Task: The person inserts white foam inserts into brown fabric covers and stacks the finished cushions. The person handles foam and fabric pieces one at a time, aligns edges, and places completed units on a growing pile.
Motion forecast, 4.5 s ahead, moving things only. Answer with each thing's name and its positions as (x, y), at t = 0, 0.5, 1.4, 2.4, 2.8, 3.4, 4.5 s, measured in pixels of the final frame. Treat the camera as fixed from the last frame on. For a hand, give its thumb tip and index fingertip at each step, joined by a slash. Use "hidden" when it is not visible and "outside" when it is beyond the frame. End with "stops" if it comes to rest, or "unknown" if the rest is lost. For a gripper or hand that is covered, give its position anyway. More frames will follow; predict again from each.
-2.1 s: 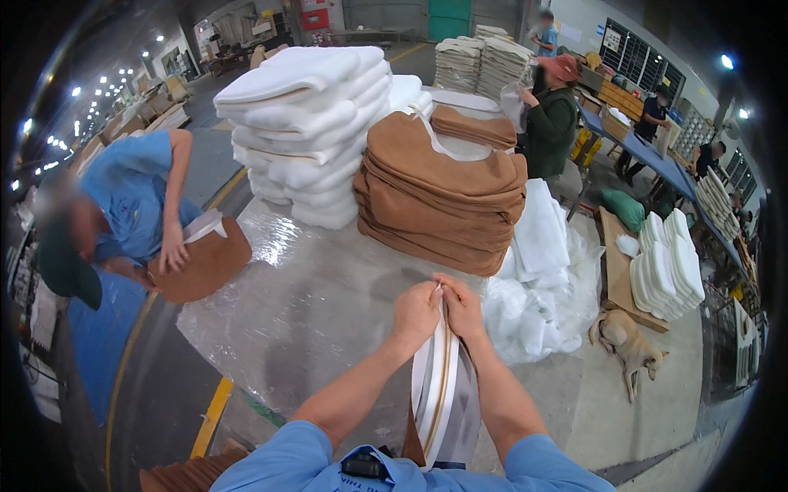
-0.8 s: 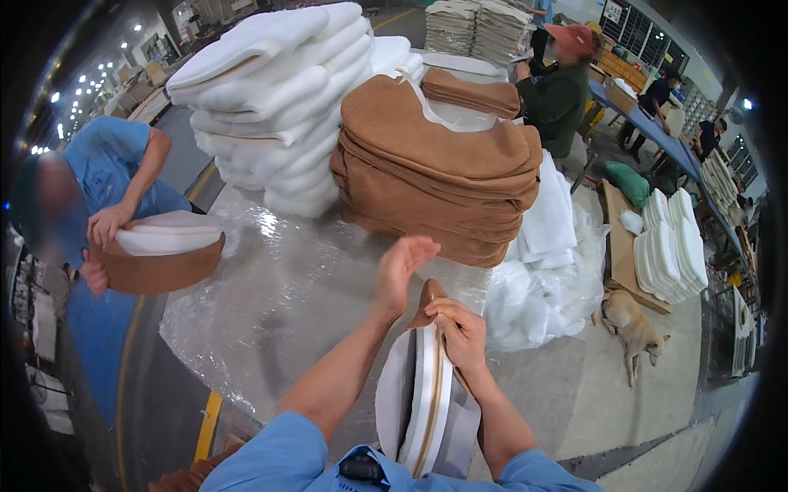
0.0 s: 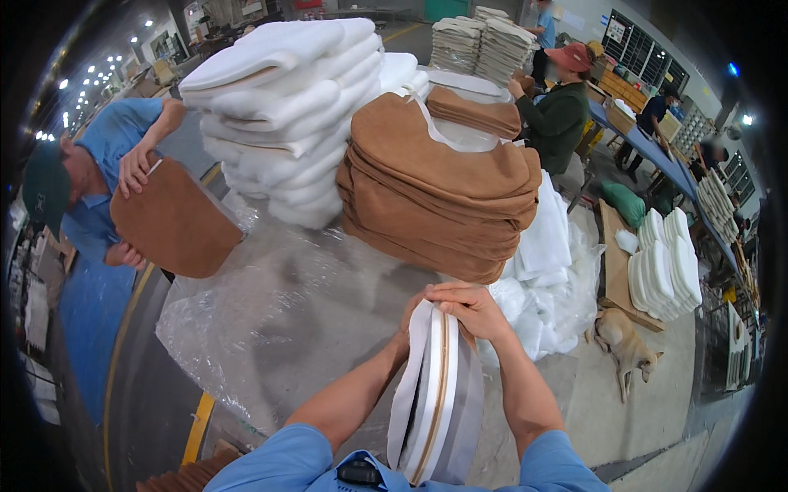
brown cushion cover with white foam insert: (435, 391) (437, 392) (435, 394) (439, 373) (444, 388) (446, 346) (435, 370)
left hand: (431, 288)/(445, 293) (439, 291)/(450, 295) (428, 308)/(451, 318) (422, 280)/(448, 287) (432, 370)/(448, 378) (447, 270)/(456, 308) (430, 278)/(448, 299)
right hand: (440, 306)/(429, 296) (441, 301)/(432, 293) (452, 333)/(448, 336) (460, 338)/(454, 341) (471, 359)/(461, 360) (466, 359)/(458, 360) (449, 347)/(444, 346)

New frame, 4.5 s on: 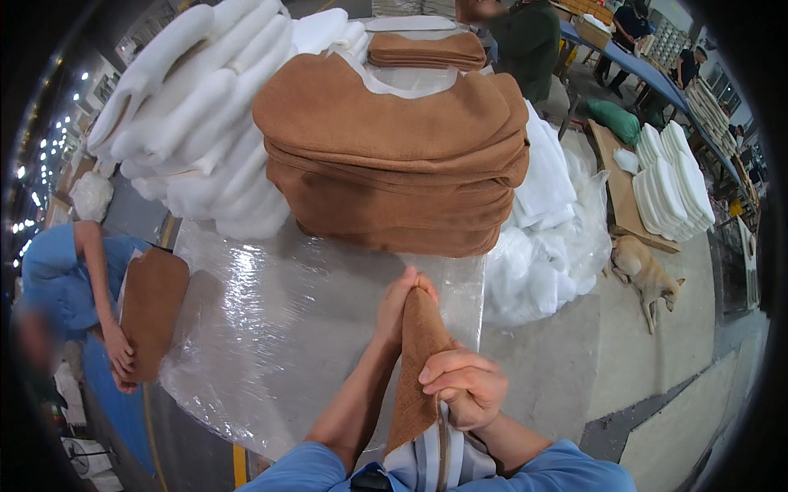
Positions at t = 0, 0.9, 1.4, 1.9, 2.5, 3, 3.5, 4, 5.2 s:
brown cushion cover with white foam insert: (427, 400) (412, 413) (405, 426) (411, 430) (435, 429) (425, 414) (432, 425) (431, 426) (419, 429)
left hand: (404, 270)/(433, 290) (367, 307)/(377, 299) (278, 417)/(284, 402) (376, 491)/(354, 457) (427, 437)/(394, 392) (420, 428)/(390, 391) (427, 437)/(388, 394) (422, 430)/(384, 391) (413, 435)/(370, 394)
right hand: (431, 390)/(427, 385) (489, 404)/(484, 379) (553, 405)/(519, 388) (508, 282)/(468, 283) (467, 352)/(477, 323) (388, 449)/(377, 442) (478, 339)/(470, 324) (443, 372)/(446, 364) (458, 400)/(466, 371)

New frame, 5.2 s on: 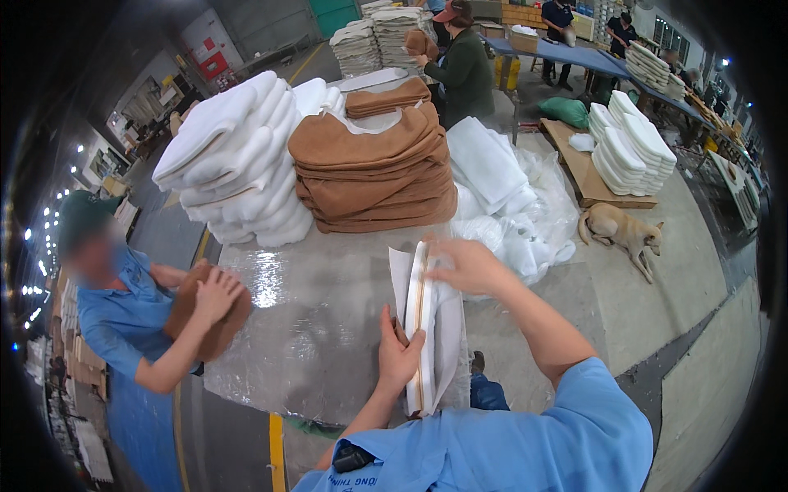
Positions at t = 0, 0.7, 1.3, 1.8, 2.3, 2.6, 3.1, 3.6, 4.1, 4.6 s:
small white foam scrap: hidden (453, 195) (394, 295) (318, 418) hidden hidden hidden hidden hidden hidden
left hand: (421, 333)/(385, 307) (438, 316)/(404, 276) (394, 302)/(390, 293) (314, 427)/(311, 425) (300, 414)/(298, 412) (299, 409)/(301, 404) (386, 390)/(373, 367) (418, 321)/(407, 301) (406, 261)/(398, 246) (423, 239)/(425, 231)
right hand: (435, 271)/(436, 256) (458, 186)/(462, 184) (407, 291)/(400, 257) (405, 301)/(397, 272) (417, 303)/(411, 282) (408, 314)/(401, 297) (448, 259)/(459, 239) (434, 246)/(440, 252) (424, 254)/(429, 248) (432, 245)/(436, 251)

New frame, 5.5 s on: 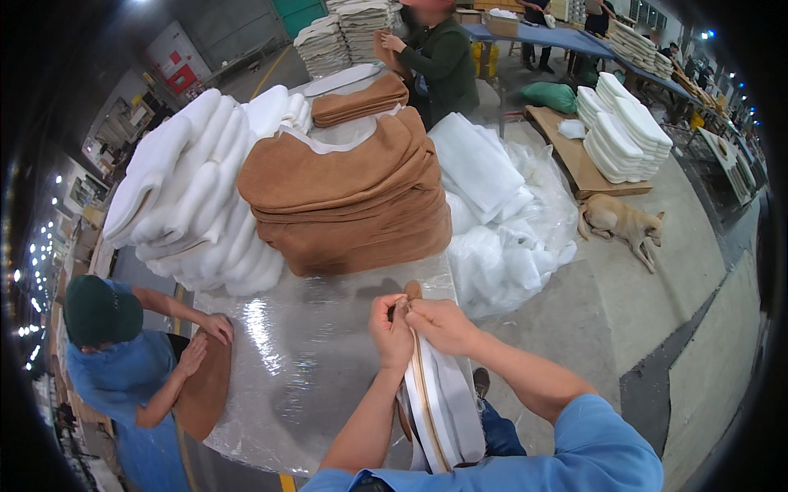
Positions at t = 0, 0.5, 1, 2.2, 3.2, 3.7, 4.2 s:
brown cushion cover with white foam insert: (433, 387) (428, 394) (419, 396) (398, 403) (394, 399) (396, 416) (394, 419)
left hand: (404, 301)/(405, 299) (396, 309)/(396, 307) (382, 309)/(383, 308) (323, 401)/(353, 384) (378, 420)/(374, 409) (377, 384)/(348, 364) (438, 445)/(432, 422)
right hand: (411, 310)/(415, 313) (395, 289)/(397, 296) (381, 288)/(382, 294) (349, 331)/(352, 308) (399, 428)/(389, 394) (440, 469)/(419, 455) (454, 415)/(448, 397)

